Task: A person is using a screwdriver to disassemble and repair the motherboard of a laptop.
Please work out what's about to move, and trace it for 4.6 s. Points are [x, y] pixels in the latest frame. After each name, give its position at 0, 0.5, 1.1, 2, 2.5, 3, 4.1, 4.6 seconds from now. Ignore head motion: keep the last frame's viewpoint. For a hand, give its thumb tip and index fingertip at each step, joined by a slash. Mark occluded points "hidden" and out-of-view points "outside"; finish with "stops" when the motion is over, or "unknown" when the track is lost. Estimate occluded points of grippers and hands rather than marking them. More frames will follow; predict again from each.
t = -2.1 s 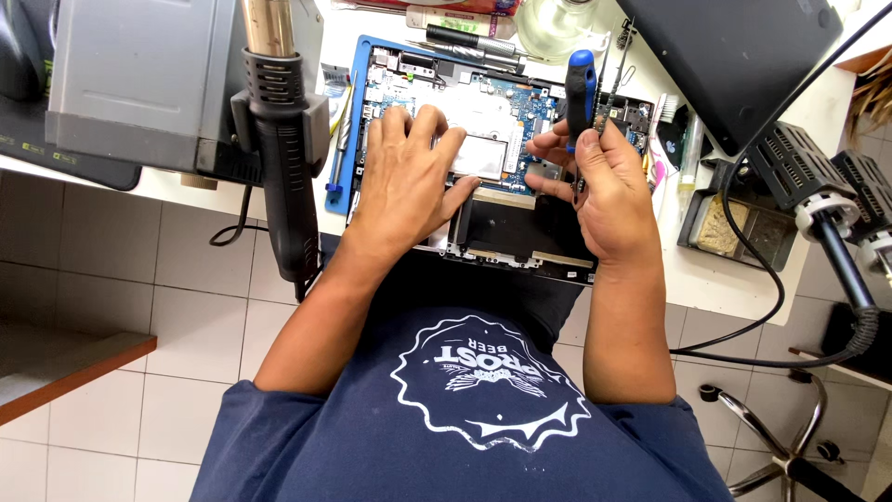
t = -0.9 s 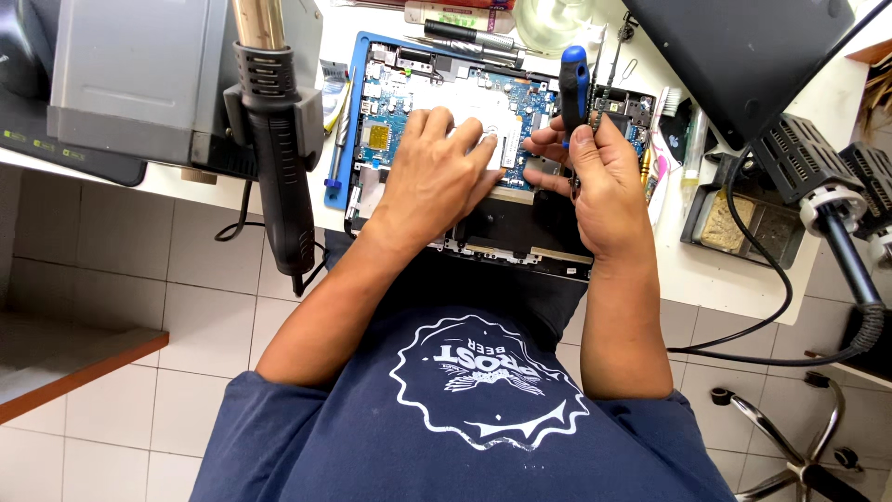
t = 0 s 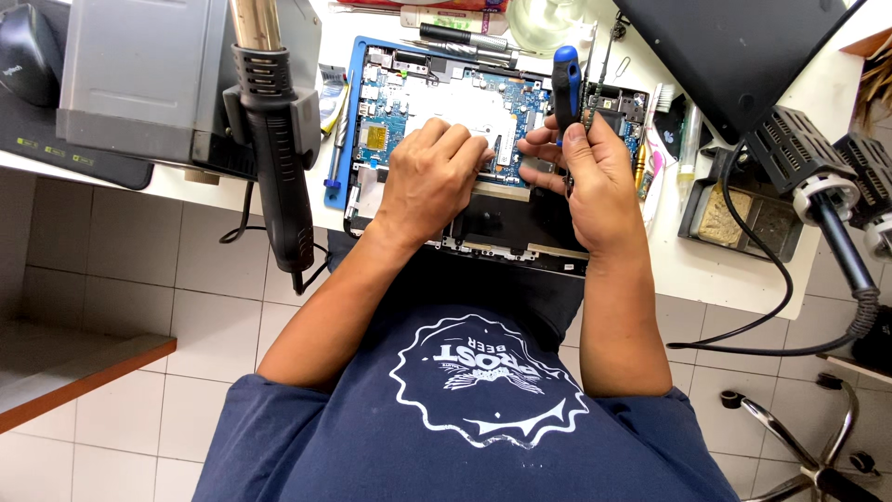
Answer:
blue and black screwdriver: [566, 86] [543, 91] [511, 89] [502, 87] [534, 98] [610, 100] [789, 139] [494, 109]
dark tweezers: [592, 92] [572, 91] [539, 87] [528, 80] [552, 108] hidden [801, 159] [517, 115]
silver rectangular shield cover: [482, 148] [470, 148] [468, 149] [474, 146] [492, 110] [551, 153] [665, 160] [665, 160]
left hand: [487, 147]/[482, 150] [476, 164]/[441, 130] [463, 169]/[427, 132] [446, 119]/[446, 105] [464, 113]/[466, 80] [566, 161]/[574, 158] [650, 200]/[651, 201] [490, 150]/[486, 105]
right hand: [577, 124]/[547, 125] [555, 128]/[530, 133] [526, 123]/[507, 134] [524, 122]/[507, 128] [552, 128]/[543, 107] [615, 149]/[598, 140] [757, 185]/[699, 194] [520, 149]/[503, 127]

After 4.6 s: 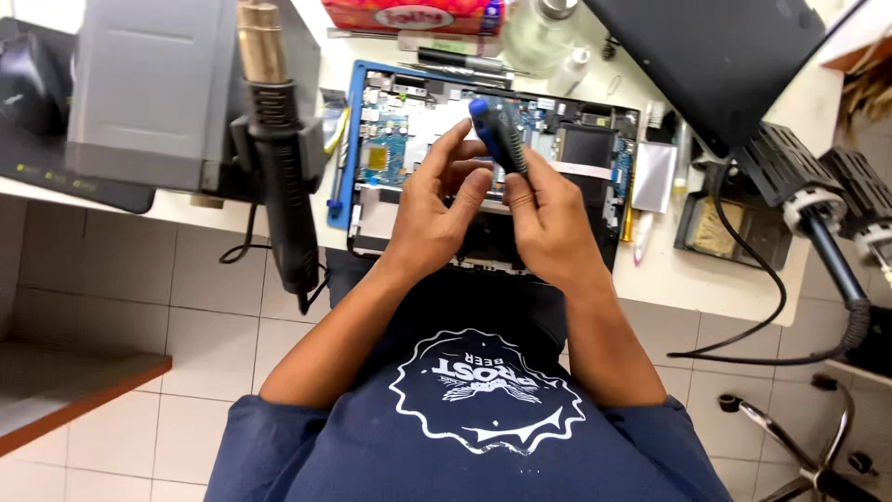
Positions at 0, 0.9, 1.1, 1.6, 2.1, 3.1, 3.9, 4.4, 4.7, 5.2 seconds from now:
blue and black screwdriver: [492, 132] [497, 127] [530, 125] [531, 114] [591, 139] [665, 141] [674, 147] stops
dark tweezers: [513, 137] [520, 128] [546, 121] [544, 111] [615, 160] [668, 190] stops
left hand: [489, 171]/[483, 128] [529, 158]/[512, 111] [563, 151]/[558, 135] [561, 144]/[554, 120] [602, 179]/[600, 133] [679, 175]/[680, 109] [677, 190]/[649, 157] [533, 166]/[537, 134] [487, 182]/[487, 152] [447, 162]/[431, 135]
right hand: [518, 171]/[500, 149] [526, 179]/[545, 118] [547, 195]/[573, 131] [565, 179]/[575, 137] [609, 190]/[606, 153] [552, 304]/[575, 253] [558, 275]/[572, 228] [547, 153]/[563, 113] [491, 175]/[506, 126] [488, 157]/[508, 122]

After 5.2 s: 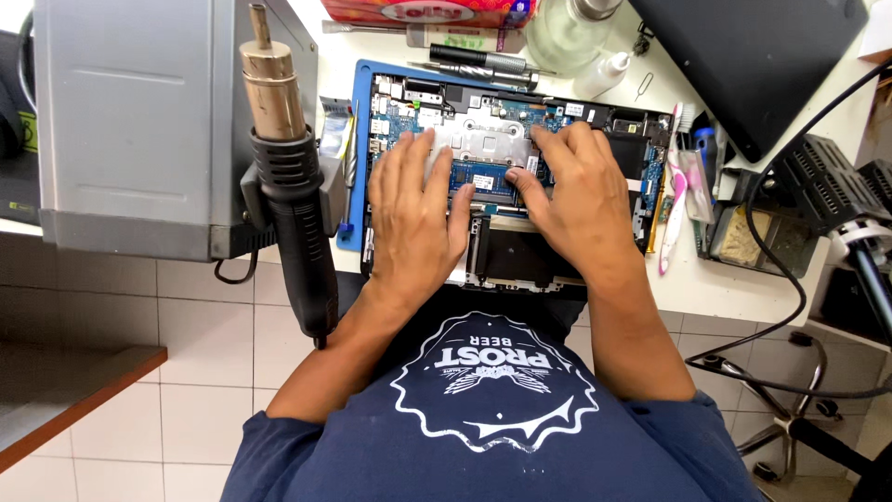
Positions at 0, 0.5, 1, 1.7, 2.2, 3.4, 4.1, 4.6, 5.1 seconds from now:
left hand: [470, 184]/[451, 152] [426, 165]/[414, 119] [428, 164]/[425, 158] [433, 174]/[427, 157] [437, 175]/[427, 157] [431, 175]/[425, 176] [428, 172]/[425, 160] [427, 180]/[424, 165] [426, 180]/[422, 167]
right hand: [512, 172]/[533, 133] [518, 168]/[537, 133] [467, 121]/[467, 102] [444, 114]/[452, 122] [441, 109]/[448, 111] [422, 108]/[429, 112] [438, 109]/[450, 121] [433, 108]/[446, 115] [428, 78]/[441, 92]

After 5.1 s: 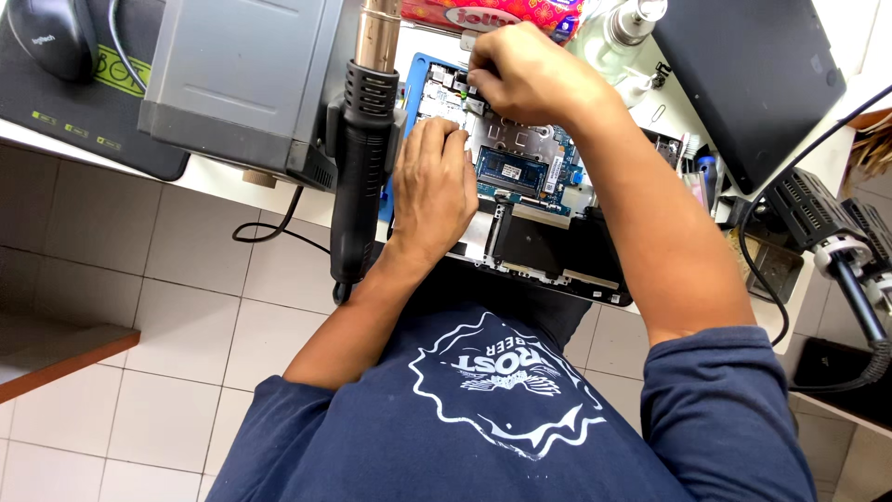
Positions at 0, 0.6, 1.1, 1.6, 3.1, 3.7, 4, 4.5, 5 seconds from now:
right hand: [479, 72]/[487, 87] [490, 89]/[486, 92] [480, 103]/[485, 98] [483, 98]/[485, 100] [470, 110]/[475, 94] [481, 97]/[486, 99] [479, 95]/[489, 99] [486, 105]/[476, 102] [491, 107]/[487, 105]

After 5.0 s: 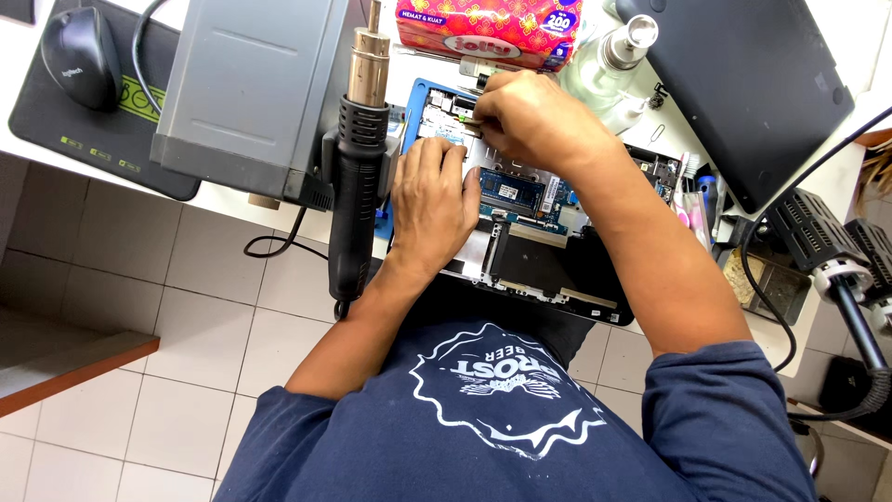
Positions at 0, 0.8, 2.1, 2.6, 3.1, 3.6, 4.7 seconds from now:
left hand: [475, 171]/[463, 159] [466, 159]/[461, 140] [462, 166]/[464, 140] [458, 159]/[458, 132] [449, 142]/[447, 123] [448, 148]/[449, 128] [451, 162]/[451, 134]
right hand: [488, 128]/[485, 126] [484, 118]/[496, 126] [488, 130]/[505, 123] [468, 125]/[465, 108] [464, 116]/[483, 120] [462, 115]/[478, 124] [458, 108]/[476, 110]

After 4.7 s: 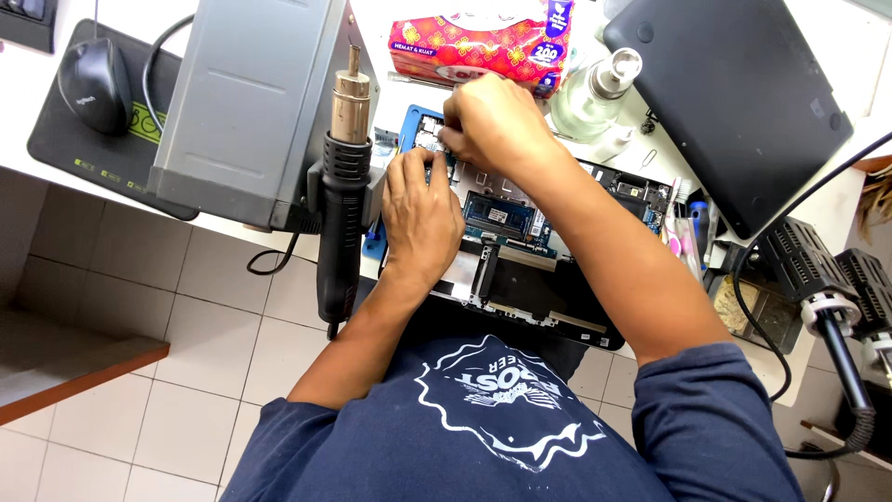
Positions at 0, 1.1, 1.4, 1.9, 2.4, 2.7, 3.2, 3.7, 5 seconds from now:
left hand: [441, 187]/[440, 160] [449, 199]/[441, 164] [446, 194]/[441, 160] [448, 195]/[440, 164] [450, 197]/[441, 163] [449, 197]/[442, 164] [451, 195]/[442, 160] [453, 199]/[442, 165] [464, 193]/[448, 153]
right hand: [449, 133]/[467, 135] [452, 130]/[450, 119] [469, 145]/[452, 136] [455, 145]/[445, 143] [451, 150]/[449, 145] [456, 141]/[451, 141] [454, 145]/[458, 133] [458, 141]/[469, 140] [471, 141]/[475, 132]

